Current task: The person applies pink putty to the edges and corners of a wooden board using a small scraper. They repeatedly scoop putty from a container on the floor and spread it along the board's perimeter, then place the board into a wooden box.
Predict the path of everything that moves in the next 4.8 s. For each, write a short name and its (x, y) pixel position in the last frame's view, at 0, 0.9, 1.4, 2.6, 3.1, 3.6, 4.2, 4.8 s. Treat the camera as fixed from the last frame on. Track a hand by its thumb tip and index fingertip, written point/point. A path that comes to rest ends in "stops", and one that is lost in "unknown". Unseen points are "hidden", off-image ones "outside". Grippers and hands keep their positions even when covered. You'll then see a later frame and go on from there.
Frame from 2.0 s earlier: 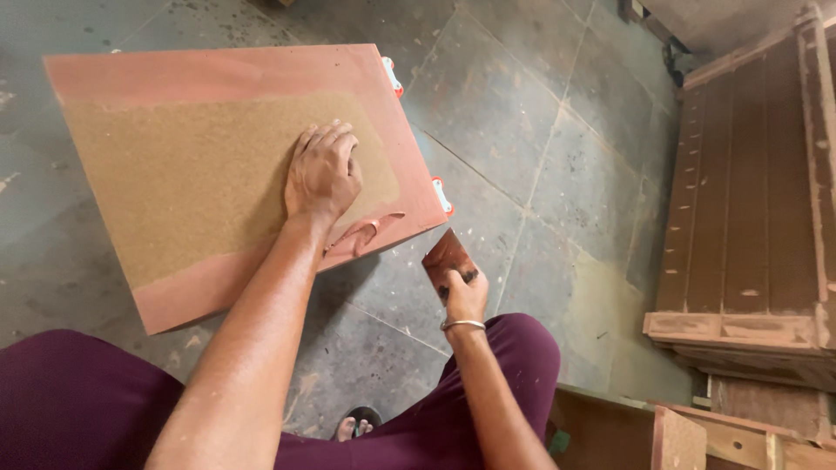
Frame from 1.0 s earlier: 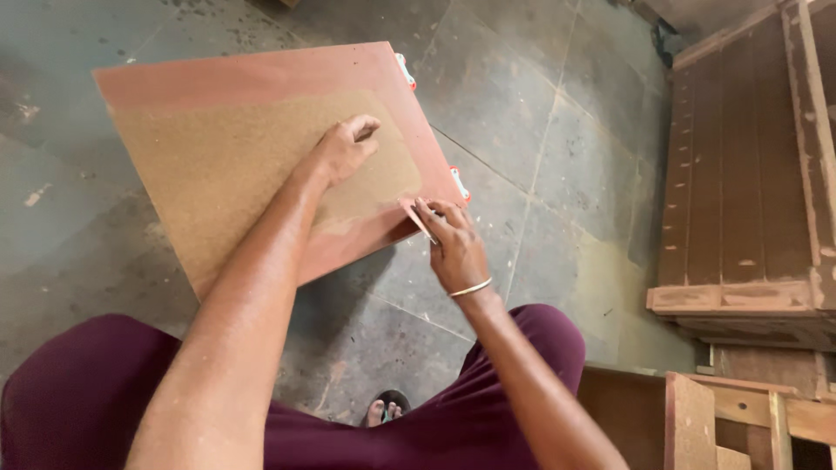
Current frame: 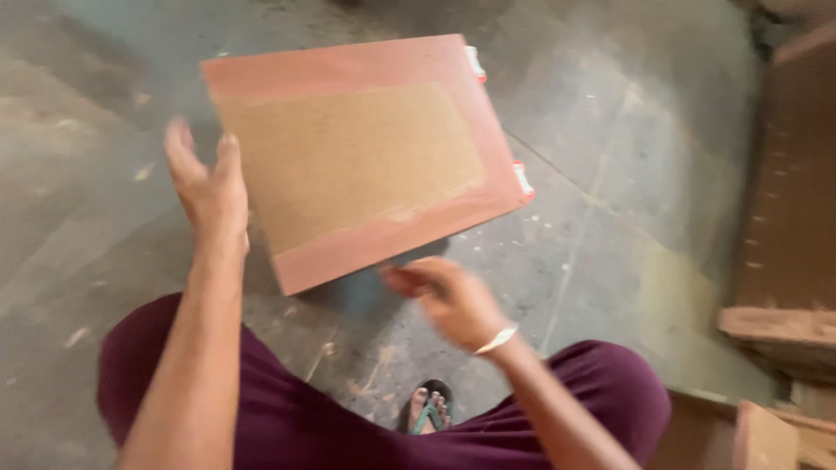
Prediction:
open wooden box with pink edges: (368, 159) (449, 133) (514, 130) (410, 134) stops
flat metal scraper with pink putty: (402, 279) (649, 265) (680, 280) (532, 197) (472, 210) (448, 185) (441, 178) (467, 221)
left hand: (230, 134)/(181, 116) (449, 130)/(449, 112) (549, 183)/(543, 169) (503, 237)/(510, 228) (442, 211)/(450, 213) (419, 196)/(435, 189) (414, 190)/(429, 185) (424, 213)/(454, 202)
right hand: (423, 296)/(401, 271) (661, 270)/(656, 227) (701, 291)/(693, 256) (570, 223)/(553, 174) (539, 239)/(521, 197) (524, 203)/(554, 146) (506, 238)/(518, 169) (530, 252)/(541, 168)

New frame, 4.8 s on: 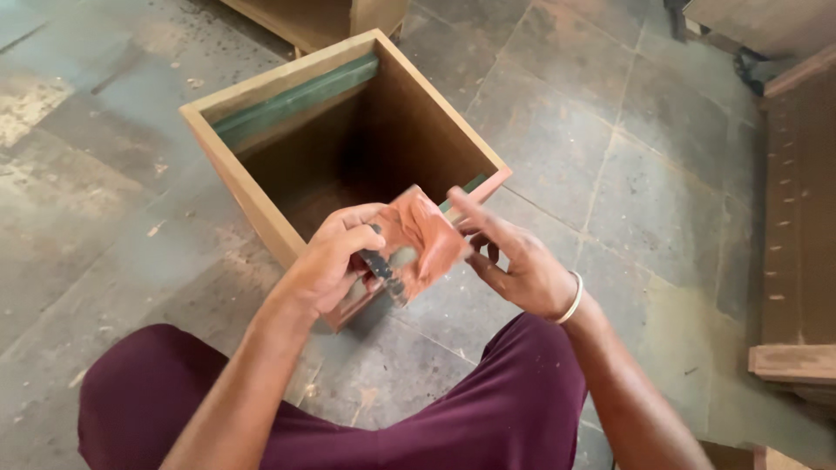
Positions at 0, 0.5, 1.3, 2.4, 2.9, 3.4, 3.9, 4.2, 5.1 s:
open wooden box with pink edges: (344, 167) (344, 167) (344, 167) (344, 167) (344, 167) (349, 177) (432, 175) (466, 160) (466, 160)
flat metal scraper with pink putty: (415, 244) (383, 219) (356, 201) (340, 196) (359, 361) (263, 294) (341, 311) (407, 328) (442, 274)
left hand: (377, 241)/(402, 230) (353, 215)/(360, 216) (323, 203)/(335, 199) (305, 204)/(321, 191) (322, 339)/(356, 308) (214, 297)/(242, 261) (296, 309)/(328, 281) (378, 313)/(416, 297) (413, 253)/(434, 247)
right hand: (473, 264)/(458, 191) (473, 296)/(451, 242) (471, 258)/(483, 199) (369, 360)/(364, 302) (405, 372)/(377, 296) (332, 295)/(318, 219) (510, 269)/(483, 205) (468, 345)/(438, 292) (552, 279)/(579, 225)

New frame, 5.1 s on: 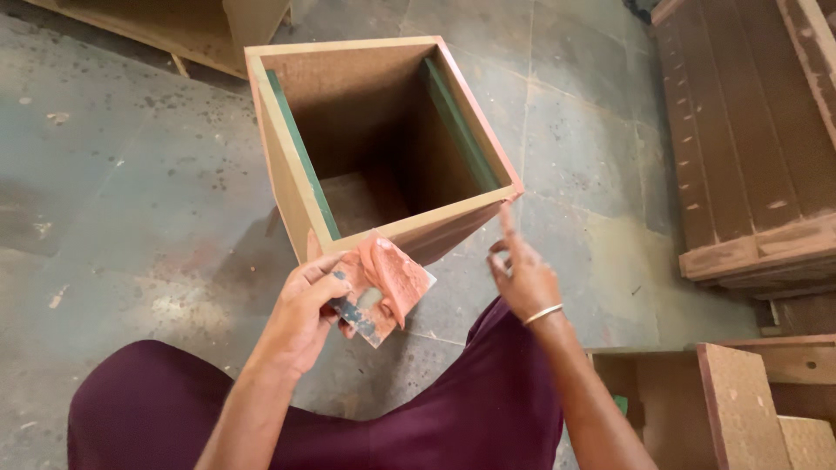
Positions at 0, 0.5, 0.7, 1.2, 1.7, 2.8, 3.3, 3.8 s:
flat metal scraper with pink putty: (380, 289) (376, 288) (378, 290) (371, 287) (365, 290) (317, 173) (320, 158) (331, 285)
left hand: (343, 275)/(366, 260) (339, 279)/(365, 258) (341, 285)/(368, 258) (334, 285)/(360, 262) (328, 287)/(355, 261) (281, 188)/(296, 148) (282, 172)/(295, 139) (290, 276)/(320, 249)
right hand: (493, 255)/(510, 198) (490, 244)/(515, 184) (503, 224)/(533, 165) (491, 246)/(521, 198) (500, 228)/(523, 186) (450, 253)/(479, 185) (438, 261)/(461, 200) (404, 294)/(383, 230)

